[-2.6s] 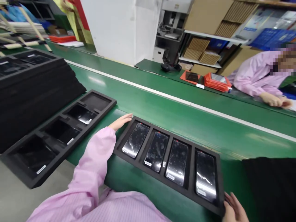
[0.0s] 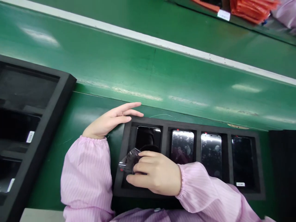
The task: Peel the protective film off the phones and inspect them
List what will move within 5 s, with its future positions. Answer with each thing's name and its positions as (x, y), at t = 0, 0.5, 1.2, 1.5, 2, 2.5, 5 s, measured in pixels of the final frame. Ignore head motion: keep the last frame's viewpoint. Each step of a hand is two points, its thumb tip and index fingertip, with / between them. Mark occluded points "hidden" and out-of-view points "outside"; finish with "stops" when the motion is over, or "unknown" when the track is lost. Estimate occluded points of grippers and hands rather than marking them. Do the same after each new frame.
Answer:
left hand: (133, 117)/(140, 104) (133, 121)/(137, 104) (140, 136)/(148, 113) (140, 136)/(148, 115) (128, 108)/(126, 93) (126, 107)/(124, 92) (130, 109)/(127, 96)
right hand: (134, 177)/(129, 180) (134, 182)/(131, 185) (147, 134)/(141, 133) (147, 134)/(143, 127) (185, 140)/(179, 136) (177, 138)/(174, 132) (180, 144)/(178, 137)

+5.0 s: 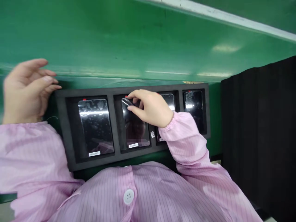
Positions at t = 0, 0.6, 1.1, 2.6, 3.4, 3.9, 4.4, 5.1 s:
phone with blue camera lenses: (136, 125) (139, 128) (142, 121) (157, 150) (154, 155) (162, 158) (168, 156) (160, 161)
left hand: (58, 79)/(46, 62) (92, 105)/(91, 87) (136, 145)/(136, 117) (140, 209)/(157, 151) outside/(144, 144) (126, 221)/(149, 153) (127, 199)/(144, 139) (122, 191)/(147, 140)
right hand: (130, 107)/(127, 101) (122, 110)/(130, 100) (169, 87)/(159, 74) (240, 76)/(215, 91) unknown

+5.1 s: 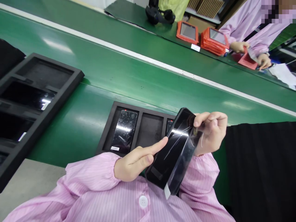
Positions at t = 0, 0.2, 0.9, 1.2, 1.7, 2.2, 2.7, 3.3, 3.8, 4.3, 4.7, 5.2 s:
phone with blue camera lenses: (172, 149) (172, 150) (151, 142) (152, 139) (135, 130) stops
left hand: (151, 156)/(166, 138) (153, 158)/(167, 139) (145, 153)/(149, 136) (152, 159)/(161, 146) (139, 157)/(142, 148) (148, 120)/(149, 112) (154, 131)/(155, 109) (151, 133)/(156, 113) (151, 128)/(154, 121) (152, 134)/(154, 125) (154, 135)/(153, 124) (152, 136)/(155, 123)
right hand: (212, 119)/(209, 121) (214, 119)/(209, 123) (174, 123)/(172, 115) (174, 132)/(175, 124) (158, 126)/(161, 120) (165, 127)/(164, 128) (175, 130)/(180, 132) (179, 132)/(184, 134) (179, 133)/(178, 129) (162, 140)/(157, 142) (153, 144)/(146, 141) (176, 135)/(174, 119)

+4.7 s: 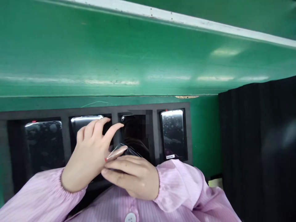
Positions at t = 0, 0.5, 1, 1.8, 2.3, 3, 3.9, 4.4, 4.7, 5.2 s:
left hand: (124, 143)/(120, 125) (123, 143)/(122, 123) (125, 141)/(120, 117) (124, 140)/(122, 118) (124, 141)/(121, 118) (126, 141)/(118, 118) unknown
right hand: (112, 176)/(101, 173) (149, 144)/(142, 117) (167, 116)/(167, 111) (168, 117)/(164, 117) (167, 119)/(166, 116) (192, 121)/(189, 127) (188, 131)/(190, 126) (173, 126)/(168, 120) (174, 138)/(177, 127) (168, 140)/(176, 132)

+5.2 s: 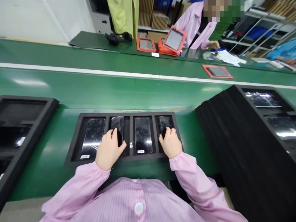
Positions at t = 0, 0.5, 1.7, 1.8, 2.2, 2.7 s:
black phone with screen film: (92, 138) (92, 138) (92, 138) (92, 138) (97, 134) (94, 134)
phone with taped camera: (143, 135) (143, 135) (143, 132) (144, 132) (153, 133) (143, 135)
left hand: (121, 139)/(115, 129) (109, 143)/(110, 134) (105, 138)/(98, 128) (103, 138)/(98, 128) (101, 139)/(98, 127) (99, 138)/(104, 129)
right hand: (163, 134)/(167, 129) (177, 134)/(175, 133) (138, 137)/(148, 124) (138, 137)/(147, 125) (156, 132)/(156, 126) (172, 126)/(185, 119)

